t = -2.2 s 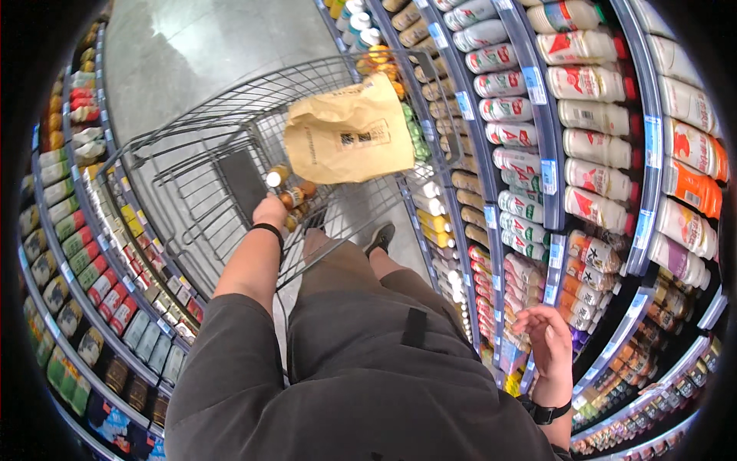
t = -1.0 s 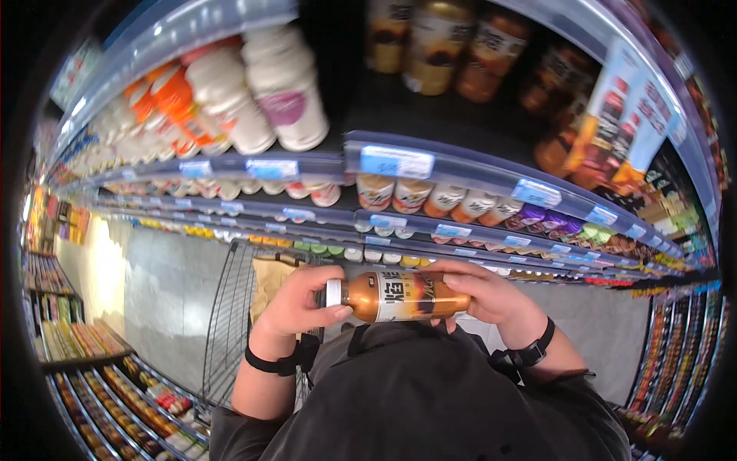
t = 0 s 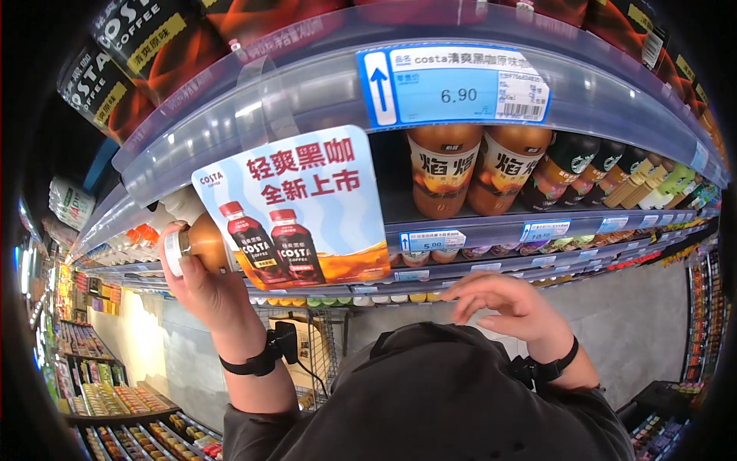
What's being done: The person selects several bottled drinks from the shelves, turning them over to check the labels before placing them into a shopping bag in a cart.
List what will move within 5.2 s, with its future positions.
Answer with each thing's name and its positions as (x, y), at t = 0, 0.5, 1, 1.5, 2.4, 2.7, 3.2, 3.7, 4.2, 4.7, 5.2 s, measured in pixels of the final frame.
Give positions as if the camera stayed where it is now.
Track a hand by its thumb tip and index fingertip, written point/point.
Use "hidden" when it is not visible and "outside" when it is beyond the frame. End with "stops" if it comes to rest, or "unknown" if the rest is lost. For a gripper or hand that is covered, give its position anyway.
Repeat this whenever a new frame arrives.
brown coffee bottle with white cap: (210, 245) (337, 192) (367, 185) (375, 169) hidden hidden hidden hidden (382, 169) stops
gold latte bottle with white cap: (306, 400) (306, 400) (306, 400) (306, 400) (306, 400) (306, 400) (309, 399) (292, 387) (258, 352) (306, 314) (277, 277)
left hand: (180, 262)/(182, 223) (202, 184)/(216, 161) (309, 157)/(297, 130) (367, 184)/(344, 138) (297, 413)/(300, 411) (313, 414)/(314, 415) (310, 394)/(308, 401) (297, 392)/(291, 393) (248, 369)/(237, 359) (266, 310)/(263, 290) (224, 258)/(216, 232)
right hand: (481, 325)/(457, 294) (512, 316)/(491, 300) (541, 310)/(520, 299) (553, 308)/(533, 298) (326, 367)/(322, 354) (309, 382)/(311, 371) (346, 388)/(352, 376) (378, 369)/(372, 361) (333, 345)/(318, 317) (373, 322)/(343, 289) (386, 330)/(365, 260)

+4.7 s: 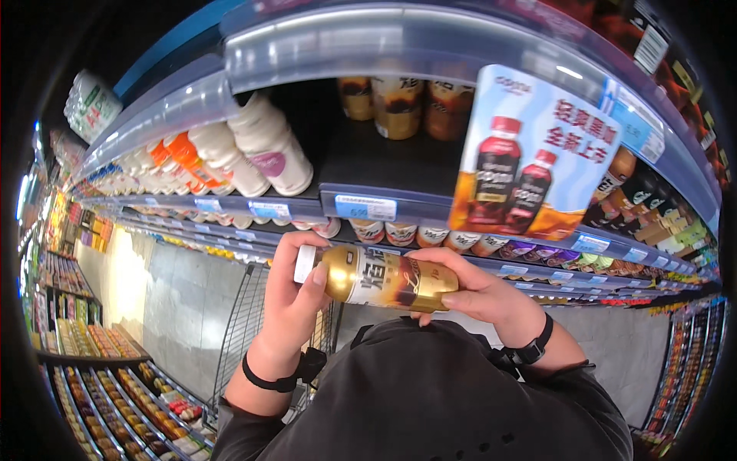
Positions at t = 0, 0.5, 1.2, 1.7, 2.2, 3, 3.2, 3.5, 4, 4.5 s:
gold latte bottle with white cap: (380, 279) (383, 229) (400, 144) (419, 141) (433, 139) (433, 133) (432, 132) (432, 130) (439, 141) (439, 141)
left hand: (325, 268)/(322, 244) (324, 191)/(312, 159) (378, 131)/(350, 94) (428, 78)/(400, 54) (410, 117)/(352, 67) (385, 186)/(370, 134) (435, 171)/(427, 129) (438, 168)/(413, 106) (343, 212)/(340, 179) (300, 384)/(295, 380)
right hand: (444, 298)/(409, 259) (459, 307)/(451, 233) (516, 335)/(507, 290) (538, 341)/(536, 303) (560, 330)/(552, 297) (557, 311)/(536, 283) (571, 314)/(554, 282) (577, 318)/(563, 281) (547, 311)/(527, 279) (410, 327)/(387, 310)

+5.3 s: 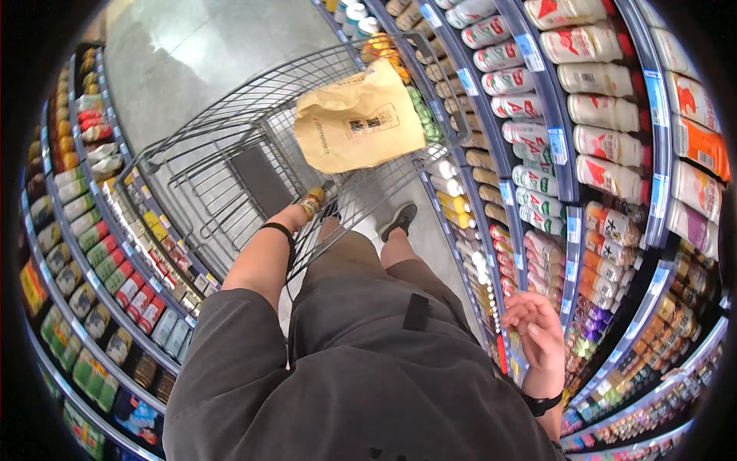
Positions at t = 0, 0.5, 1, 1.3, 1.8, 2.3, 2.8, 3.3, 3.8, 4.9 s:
gold latte bottle with white cap: (310, 204) (318, 195) (475, 185) (575, 328) (597, 338) (678, 353) (696, 314) (696, 314) (687, 306) (689, 308)
left hand: (306, 217)/(301, 219) (317, 203)/(314, 199) (432, 215)/(427, 206) (553, 360)/(557, 352) (602, 331)/(612, 309) (672, 344)/(696, 344) (688, 298)/(710, 300) (691, 303)/(708, 293) (700, 291)/(705, 284) (693, 306)/(707, 283)
right hand: (532, 329)/(519, 296) (522, 348)/(512, 319) (545, 299)/(543, 271) (587, 311)/(570, 288) (576, 353)/(591, 323) (580, 356)/(592, 333) (567, 343)/(574, 324) (560, 342)/(568, 325) (550, 350)/(558, 335) (552, 350)/(563, 334)

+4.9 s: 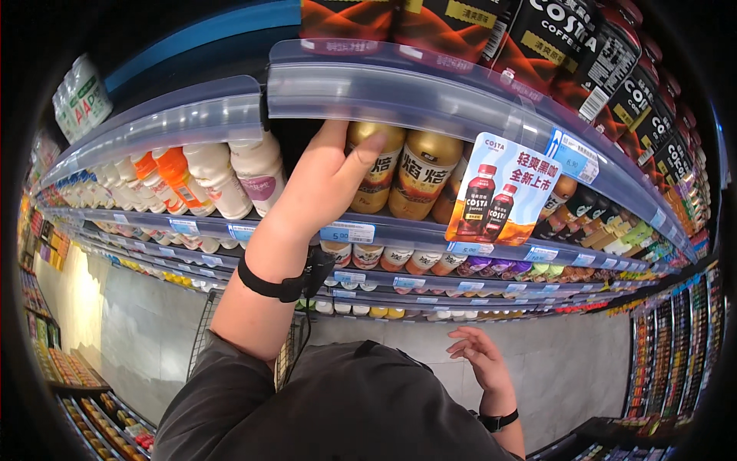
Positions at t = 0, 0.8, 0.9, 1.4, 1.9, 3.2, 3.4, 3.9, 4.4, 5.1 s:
wire shopping cart: (236, 340) (236, 340) (236, 340) (242, 389) (262, 395) (325, 424) (330, 416) (343, 432) (361, 434) (355, 440)
left hand: (386, 141)/(367, 93) (302, 244)/(289, 218) (277, 296)/(269, 280) (289, 434)/(273, 427) (297, 439)/(292, 428) (358, 447)/(346, 446) (358, 450)/(346, 444) (376, 450)/(367, 442) (392, 452)/(380, 448) outside
right hand: (465, 351)/(460, 328) (453, 326)/(439, 313) (450, 325)/(436, 313) (424, 342)/(407, 334) (459, 396)/(444, 390) (568, 422)/(562, 421) (581, 414)/(574, 414) (577, 407)/(572, 408) (570, 403)/(565, 404) (572, 399)/(567, 401)

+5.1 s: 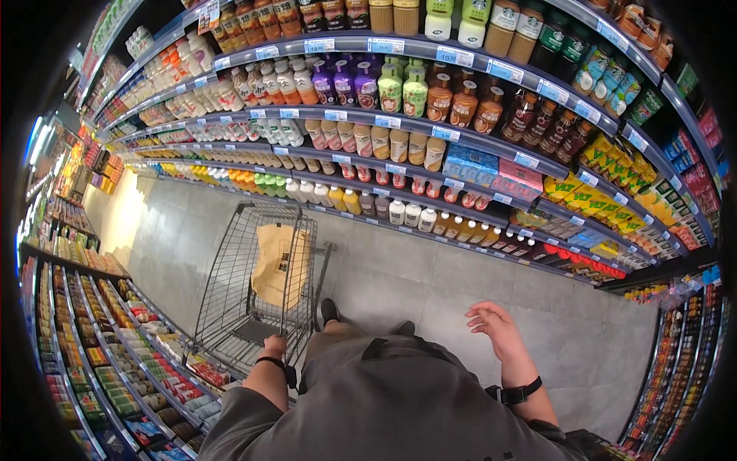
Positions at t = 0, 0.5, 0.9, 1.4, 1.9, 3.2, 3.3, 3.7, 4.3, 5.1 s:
wire shopping cart: (259, 288) (267, 285) (262, 273) (268, 260) (277, 241) (275, 253) stops
light green drink bottle: (390, 90) (390, 90) (390, 90) (390, 90) (390, 90) (390, 90) (390, 90) (400, 95) (384, 109) (316, 206)
left hand: (286, 343)/(282, 341) (294, 306)/(290, 306) (306, 266)/(300, 265) (323, 241)/(323, 240) (328, 231)/(328, 230) (389, 104)/(392, 85) (392, 102)/(393, 81) (403, 97)/(397, 88) (382, 112)/(373, 89) (291, 209)/(293, 212)
right hand: (483, 311)/(474, 310) (505, 309)/(496, 307) (511, 282)/(503, 279) (493, 230)/(483, 231) (477, 206)/(469, 209) (475, 164)/(471, 158) (473, 164)/(469, 157) (463, 158)/(458, 148) (395, 131)/(381, 106) (361, 149)/(348, 154)

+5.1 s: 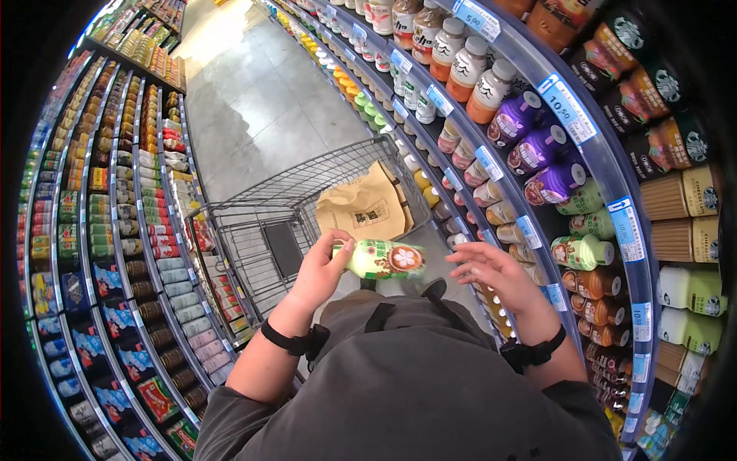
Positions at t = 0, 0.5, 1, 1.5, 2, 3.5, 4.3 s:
light green drink bottle: (380, 259) (316, 257) (332, 273) (326, 275) (321, 271) stops
light green drink bottle: (582, 252) (582, 252) (582, 252) (582, 252) (582, 252) (445, 242) (301, 254)
left hand: (351, 245)/(352, 244) (314, 255)/(310, 251) (320, 282)/(319, 276) (317, 281)/(316, 278) (368, 234)/(368, 232) (426, 227)/(429, 200) (301, 252)/(296, 251)
right hand: (473, 269)/(458, 248) (452, 295)/(447, 281) (431, 332)/(429, 320) (449, 326)/(449, 311) (559, 319)/(588, 293) (455, 279)/(459, 246) (406, 274)/(402, 266)

